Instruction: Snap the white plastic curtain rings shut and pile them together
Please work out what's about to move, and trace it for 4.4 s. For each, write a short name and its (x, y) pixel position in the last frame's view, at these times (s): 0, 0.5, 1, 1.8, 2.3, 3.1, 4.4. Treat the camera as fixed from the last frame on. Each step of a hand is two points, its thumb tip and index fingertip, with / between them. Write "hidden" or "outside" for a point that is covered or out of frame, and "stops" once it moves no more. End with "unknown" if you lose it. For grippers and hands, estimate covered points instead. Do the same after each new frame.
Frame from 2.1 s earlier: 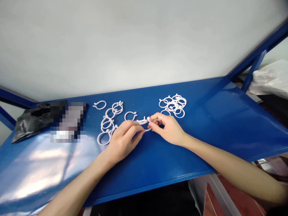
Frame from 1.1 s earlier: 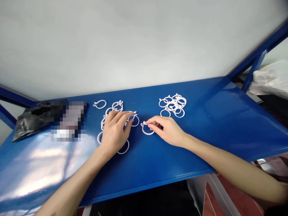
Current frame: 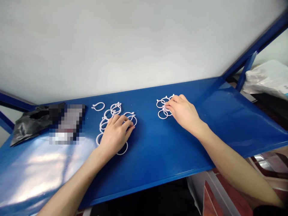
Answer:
white plastic curtain ring: (131, 121) (135, 121) (145, 125) (146, 131) (143, 129) (142, 132) (154, 109)
white plastic curtain ring: (128, 116) (128, 116) (128, 116) (128, 116) (128, 116) (128, 116) (141, 124)
left hand: (133, 126)/(132, 125) (137, 127)/(137, 128) (136, 133)/(145, 131) (136, 130)/(140, 130) (140, 126)/(140, 124) (139, 128)/(140, 129) (138, 123)/(140, 119)
right hand: (167, 105)/(166, 107) (155, 115)/(154, 114) (148, 129)/(140, 120) (141, 139)/(140, 126) (145, 129)/(141, 127) (144, 131)/(139, 132) (147, 124)/(142, 121)

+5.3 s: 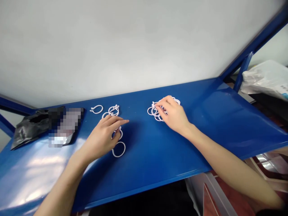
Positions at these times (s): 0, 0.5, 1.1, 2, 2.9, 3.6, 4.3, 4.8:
white plastic curtain ring: (158, 110) (170, 102) hidden hidden hidden hidden hidden hidden
white plastic curtain ring: hidden hidden (128, 125) (139, 130) (173, 99) (173, 100) hidden hidden
white plastic curtain ring: (114, 112) (114, 112) (114, 112) (114, 112) (114, 112) (114, 114) (131, 122) (135, 122)
white plastic curtain ring: (113, 110) (113, 110) (113, 110) (113, 110) (113, 110) (113, 112) (126, 122) (133, 122)
left hand: (121, 128)/(130, 121) (124, 129)/(125, 127) (125, 123)/(125, 123) (136, 128)/(137, 128) (119, 118)/(120, 112) (118, 119)/(117, 119) (134, 129)/(132, 129) (138, 132)/(139, 132)
right hand: (157, 107)/(155, 107) (167, 97)/(166, 99) (144, 126)/(142, 121) (142, 132)/(136, 129) (175, 94)/(175, 95) (174, 96)/(174, 97) (141, 129)/(139, 123) (141, 130)/(141, 126)

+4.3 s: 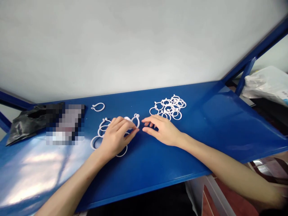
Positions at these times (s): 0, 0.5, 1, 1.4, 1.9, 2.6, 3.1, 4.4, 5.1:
white plastic curtain ring: (135, 122) (139, 122) (139, 123) (143, 126) (146, 125) (145, 127) (142, 129) (184, 103) (183, 111)
white plastic curtain ring: (129, 121) (136, 122) (136, 121) (139, 122) (138, 122) (133, 123) stops
left hand: (136, 128)/(134, 129) (139, 132)/(140, 132) (138, 131)/(140, 129) (136, 128)/(140, 123) (133, 126)/(134, 125) (137, 127)/(136, 125) (137, 126)/(137, 126) (133, 126)/(130, 122) (134, 126)/(135, 127)
right hand: (143, 129)/(141, 123) (143, 130)/(143, 126) (142, 132)/(135, 122) (144, 127)/(142, 128) (148, 123)/(142, 119) (147, 123)/(145, 121) (143, 131)/(139, 130) (186, 100)/(185, 99) (188, 101)/(184, 100)

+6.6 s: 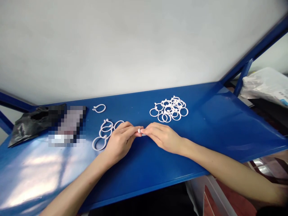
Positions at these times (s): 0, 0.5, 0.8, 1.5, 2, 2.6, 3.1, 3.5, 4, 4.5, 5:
white plastic curtain ring: (143, 133) (169, 113) (170, 112) hidden hidden hidden hidden hidden hidden hidden hidden
white plastic curtain ring: (119, 126) (123, 127) (125, 128) (143, 132) (143, 133) (145, 131) (177, 103) (176, 103) hidden hidden hidden
white plastic curtain ring: (106, 126) (106, 126) (106, 126) (106, 126) (106, 126) (106, 126) (107, 125) (108, 125) (108, 125) (113, 122) (116, 117)
left hand: (139, 131)/(144, 129) (130, 128)/(130, 121) (129, 127)/(131, 123) (137, 132)/(142, 128) (139, 132)/(140, 133) (138, 132)/(141, 127) (118, 123)/(122, 118) (115, 120)/(120, 117) (110, 120)/(115, 118) (110, 118)/(112, 117) (111, 113)/(111, 114)
right hand: (147, 135)/(139, 135) (169, 109)/(167, 111) (169, 110)/(168, 111) (146, 132)/(141, 131) (147, 134)/(140, 132) (146, 130)/(141, 130) (176, 98)/(174, 99) (177, 99)/(173, 100) (180, 101)/(175, 102) (172, 104)/(171, 102) (177, 104)/(173, 103)

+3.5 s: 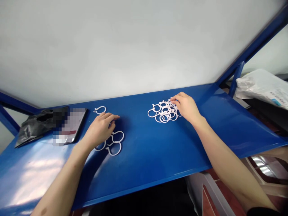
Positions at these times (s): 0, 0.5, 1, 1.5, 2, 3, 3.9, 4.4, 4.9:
white plastic curtain ring: (108, 126) (109, 125) (113, 122) (116, 118) (127, 123) (139, 133) (164, 108) hidden hidden
white plastic curtain ring: (107, 132) (107, 132) (107, 132) (107, 132) (107, 132) (107, 132) (115, 130) (134, 129) (140, 132)
left hand: (114, 121)/(119, 118) (110, 121)/(115, 119) (110, 119)/(112, 119) (111, 115)/(111, 115) (123, 120)/(123, 121) (136, 131)/(137, 136) (119, 125)/(117, 127) (130, 125)/(126, 128) (135, 131)/(139, 134)
right hand: (173, 100)/(170, 102) (176, 102)/(172, 103) (169, 105)/(168, 103) (174, 105)/(170, 104) (164, 106)/(158, 104) (143, 136)/(136, 135) (162, 106)/(161, 105) (143, 132)/(141, 123) (145, 137)/(139, 136)

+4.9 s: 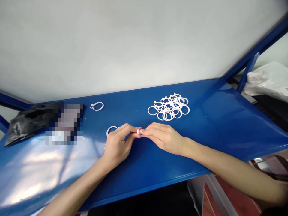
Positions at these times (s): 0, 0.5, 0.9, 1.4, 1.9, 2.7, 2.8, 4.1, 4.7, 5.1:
white plastic curtain ring: (142, 133) (161, 109) (169, 104) hidden hidden hidden hidden hidden hidden hidden
white plastic curtain ring: (112, 132) (112, 132) (114, 130) (128, 132) (140, 128) (165, 100) (172, 96) hidden hidden hidden
white plastic curtain ring: (126, 140) (126, 140) (126, 140) (126, 140) (126, 140) (126, 140) (126, 140) (141, 132) (158, 109) (166, 106)
white plastic curtain ring: (114, 148) (114, 148) (114, 148) (114, 148) (114, 148) (114, 148) (114, 148) (114, 148) (114, 148) (117, 141)
left hand: (136, 130)/(140, 133) (120, 130)/(126, 123) (122, 126)/(122, 127) (131, 123)/(130, 122) (140, 125)/(138, 124) (134, 129)/(133, 122) (128, 133)/(128, 126) (138, 129)/(140, 132) (116, 135)/(119, 124) (122, 132)/(120, 136)
right hand: (146, 137)/(140, 136) (161, 104)/(159, 103) (166, 99)/(165, 99) (142, 134)/(141, 125) (146, 131)/(141, 126) (167, 98)/(167, 97) (174, 94)/(174, 94) (145, 133)/(142, 134) (158, 106)/(156, 107) (162, 101)/(161, 100)

